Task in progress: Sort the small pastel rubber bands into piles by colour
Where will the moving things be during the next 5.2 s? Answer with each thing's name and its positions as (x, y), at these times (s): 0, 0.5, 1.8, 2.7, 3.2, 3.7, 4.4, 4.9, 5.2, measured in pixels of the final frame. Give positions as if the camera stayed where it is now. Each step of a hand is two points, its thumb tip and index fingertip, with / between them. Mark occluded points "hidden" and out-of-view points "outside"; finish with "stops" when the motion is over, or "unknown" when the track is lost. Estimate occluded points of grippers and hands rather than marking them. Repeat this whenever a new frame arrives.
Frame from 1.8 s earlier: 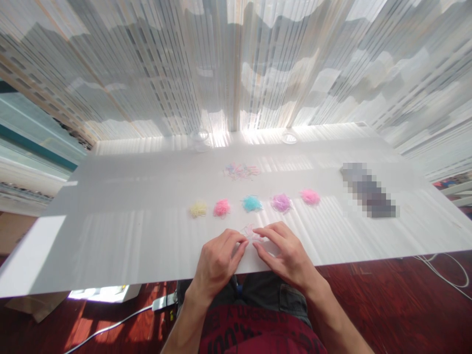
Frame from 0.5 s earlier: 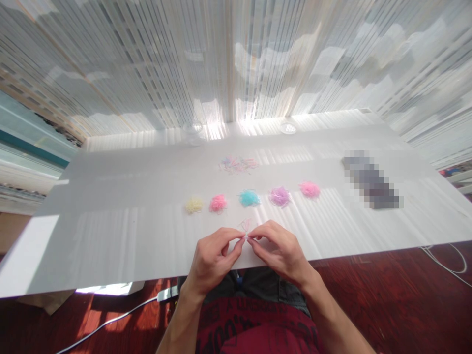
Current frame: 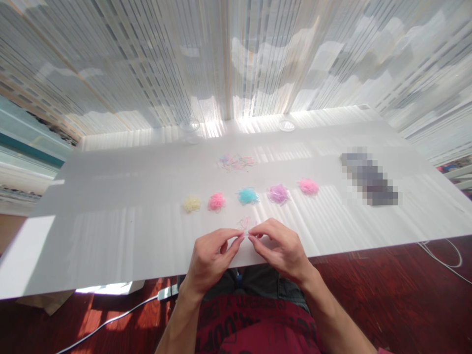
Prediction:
purple rubber band: (246, 235) (247, 233) (245, 232) (247, 232) (287, 195) hidden hidden hidden hidden
left hand: (240, 239)/(243, 236) (238, 238)/(241, 236) (238, 238)/(242, 235) (237, 236)/(239, 232) (236, 236)/(240, 233) (228, 227)/(230, 223) (229, 232)/(234, 227) (231, 230)/(234, 231) (237, 236)/(240, 237)
right hand: (253, 237)/(248, 237) (256, 236)/(249, 236) (251, 233)/(245, 228) (251, 235)/(247, 235) (289, 195)/(290, 196) (292, 198)/(289, 198) (250, 236)/(246, 234) (250, 233)/(245, 229) (250, 234)/(246, 235)

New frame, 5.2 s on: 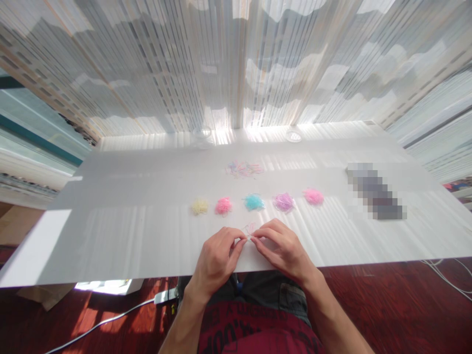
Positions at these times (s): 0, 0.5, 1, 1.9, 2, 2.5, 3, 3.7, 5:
yellow rubber band: (249, 239) (249, 238) (249, 238) (201, 207) (196, 203) hidden hidden hidden hidden
turquoise rubber band: hidden hidden hidden (248, 240) (248, 240) (248, 240) (248, 240) (251, 236) (261, 198)
left hand: (243, 240)/(246, 242) (244, 241)/(247, 240) (243, 241)/(246, 240) (200, 212)/(200, 213) (191, 205)/(192, 206) (195, 215)/(196, 208) (242, 241)/(245, 242) (246, 238)/(248, 236) (240, 235)/(243, 232)
right hand: (255, 239)/(252, 240) (256, 241)/(250, 239) (256, 241)/(251, 240) (259, 237)/(256, 240) (260, 236)/(256, 240) (261, 234)/(257, 238) (262, 231)/(259, 235) (257, 238)/(254, 238) (265, 194)/(263, 198)

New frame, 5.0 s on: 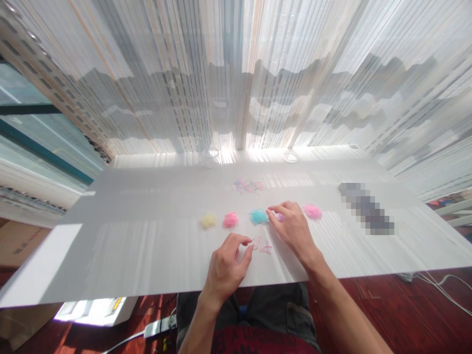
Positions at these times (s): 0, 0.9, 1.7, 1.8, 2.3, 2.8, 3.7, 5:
yellow rubber band: hidden hidden (258, 250) (259, 250) (259, 251) (261, 254) (261, 253) (205, 219)
left hand: (249, 247)/(251, 244) (249, 249)/(251, 248) (254, 252)/(258, 253) (253, 252)/(257, 253) (254, 255)/(257, 254) (257, 255)/(261, 254) (257, 256)/(260, 254) (201, 219)/(202, 218)
right hand: (269, 209)/(267, 212) (267, 251)/(265, 250) (265, 252)/(259, 249) (265, 253)/(260, 251) (265, 254)/(262, 252) (266, 256)/(262, 255) (267, 256)/(264, 256) (270, 252)/(266, 253)

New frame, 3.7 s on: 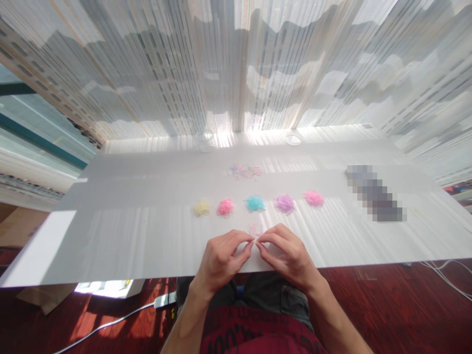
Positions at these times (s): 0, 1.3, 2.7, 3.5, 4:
yellow rubber band: (254, 241) (198, 206) hidden hidden hidden
left hand: (250, 244)/(254, 242) (193, 206)/(195, 205) (241, 228)/(241, 233) (249, 243)/(251, 242) (240, 244)/(245, 244)
right hand: (261, 244)/(257, 245) (264, 240)/(260, 242) (263, 236)/(259, 232) (261, 244)/(256, 241) (263, 242)/(258, 243)

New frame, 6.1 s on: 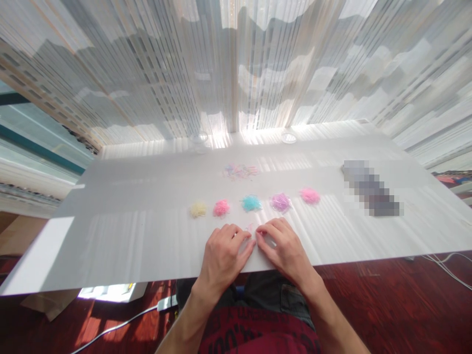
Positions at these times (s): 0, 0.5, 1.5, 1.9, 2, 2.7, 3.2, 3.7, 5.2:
yellow rubber band: hidden (252, 236) (192, 210) (193, 200) hidden hidden hidden hidden hidden
light pink rubber band: hidden hidden hidden hidden hidden hidden (253, 231) (254, 233) (284, 215)
left hand: (250, 238)/(249, 240) (248, 234)/(248, 240) (190, 212)/(186, 211) (187, 201)/(188, 196) (189, 201)/(191, 196) (241, 235)/(243, 229) (246, 230)/(247, 231) (247, 233)/(249, 234) (247, 236)/(249, 234)
right hand: (260, 233)/(257, 237) (260, 232)/(256, 234) (260, 233)/(256, 235) (259, 233)/(256, 235) (259, 233)/(256, 235) (260, 234)/(257, 236) (260, 233)/(256, 233) (259, 233)/(255, 231) (290, 215)/(287, 213)

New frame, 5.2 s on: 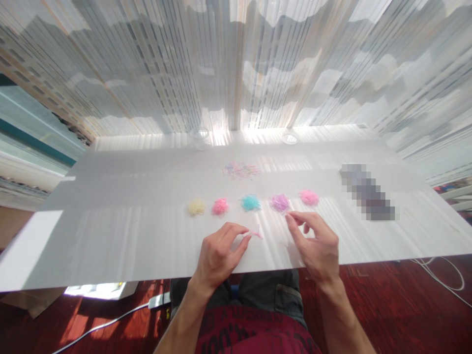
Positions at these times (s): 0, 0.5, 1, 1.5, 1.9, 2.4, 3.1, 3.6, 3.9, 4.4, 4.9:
light pink rubber band: (285, 215) (315, 196) (315, 197) hidden hidden hidden hidden hidden hidden hidden hidden
hot pink rubber band: (254, 234) (254, 234) (254, 234) (254, 234) (249, 234) (237, 228) (215, 204) (218, 203) hidden hidden hidden
left hand: (247, 235)/(249, 233) (247, 235)/(249, 234) (247, 235)/(249, 235) (244, 241)/(247, 235) (243, 235)/(245, 235) (234, 228)/(235, 232) (210, 207)/(208, 204) (213, 206)/(212, 204) (209, 207)/(209, 204) (253, 238)/(254, 236) (246, 235)/(247, 238)
right hand: (291, 216)/(288, 214) (318, 195)/(316, 195) (318, 198)/(316, 197) (328, 202)/(323, 198) (267, 231)/(260, 228) (264, 231)/(258, 229) (264, 231)/(259, 232) (265, 232)/(258, 232) (265, 232)/(259, 231) (273, 232)/(267, 236) (260, 240)/(259, 237)

